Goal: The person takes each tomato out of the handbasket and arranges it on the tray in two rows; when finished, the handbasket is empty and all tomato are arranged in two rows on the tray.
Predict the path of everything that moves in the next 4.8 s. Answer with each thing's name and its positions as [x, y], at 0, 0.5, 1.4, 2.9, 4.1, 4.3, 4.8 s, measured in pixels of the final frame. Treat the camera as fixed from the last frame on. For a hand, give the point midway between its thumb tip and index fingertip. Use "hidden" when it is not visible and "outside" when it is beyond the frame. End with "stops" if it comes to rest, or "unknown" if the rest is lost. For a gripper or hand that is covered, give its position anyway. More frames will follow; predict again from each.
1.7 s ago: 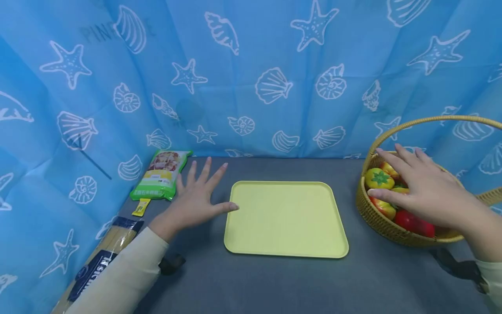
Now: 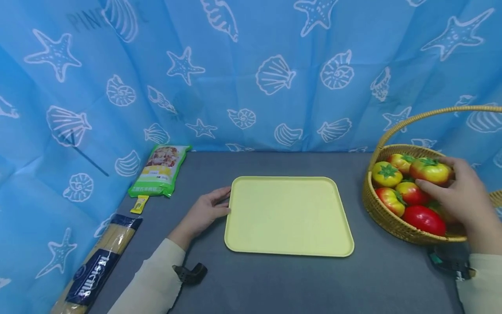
yellow-red tomato: [430, 171] [432, 170] [425, 164] [335, 188] [266, 182] [260, 183] [247, 181]
right hand: [440, 169] [438, 169] [424, 162] [335, 189] [267, 183] [261, 184] [249, 181]

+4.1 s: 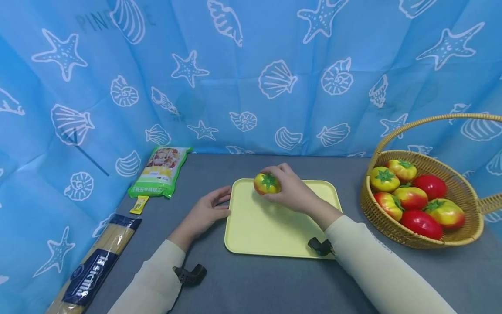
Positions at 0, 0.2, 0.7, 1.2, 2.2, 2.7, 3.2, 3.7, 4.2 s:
yellow-red tomato: [267, 184] [260, 185] [247, 182] stops
right hand: [267, 185] [261, 186] [250, 183] [246, 182] [271, 170] [296, 174] [334, 171] [390, 162] [428, 157]

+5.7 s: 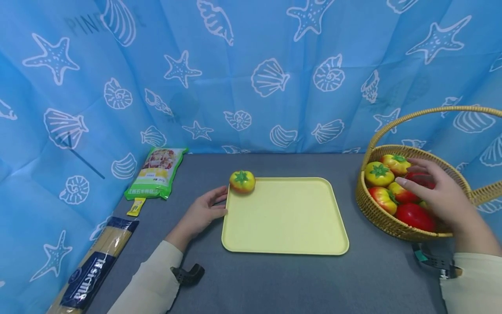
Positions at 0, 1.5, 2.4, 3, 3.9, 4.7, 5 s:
yellow-red tomato: [403, 192] [411, 177] [396, 171] [368, 174] [318, 191] [290, 182] [283, 177]
right hand: [408, 169] [410, 174] [393, 171] [368, 175] [319, 193] [290, 185] [283, 179]

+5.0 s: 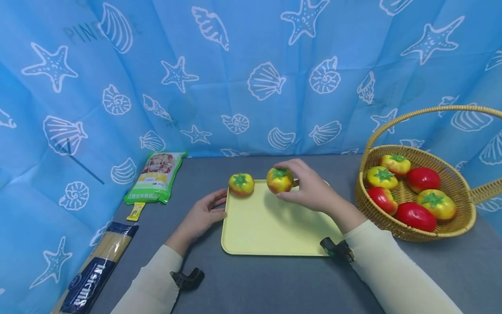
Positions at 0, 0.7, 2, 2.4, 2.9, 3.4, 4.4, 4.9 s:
yellow-red tomato: [280, 180] [270, 179] [266, 185] stops
right hand: [281, 181] [271, 180] [267, 183] [269, 180] [289, 175] [318, 174] [381, 166] [404, 162]

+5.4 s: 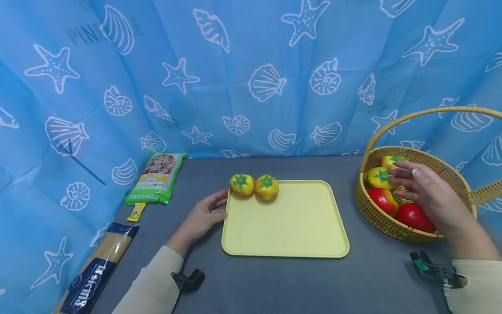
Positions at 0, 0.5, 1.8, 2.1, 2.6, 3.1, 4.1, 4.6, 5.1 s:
mostly red tomato with yellow top: [383, 201] [383, 201] [383, 202] [383, 201] [384, 193] [389, 185] [362, 187] [339, 196] [327, 194]
right hand: [403, 170] [395, 177] [377, 198] [377, 198] [381, 190] [390, 180] [360, 186] [336, 198] [324, 193]

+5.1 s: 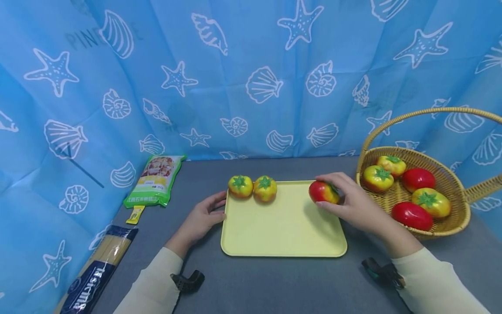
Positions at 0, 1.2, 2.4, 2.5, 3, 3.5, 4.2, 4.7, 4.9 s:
mostly red tomato with yellow top: [324, 193] [295, 183] [289, 184] stops
right hand: [321, 192] [292, 184] [290, 180] [290, 178] [301, 163] [336, 146] [402, 139] [409, 144] [409, 147]

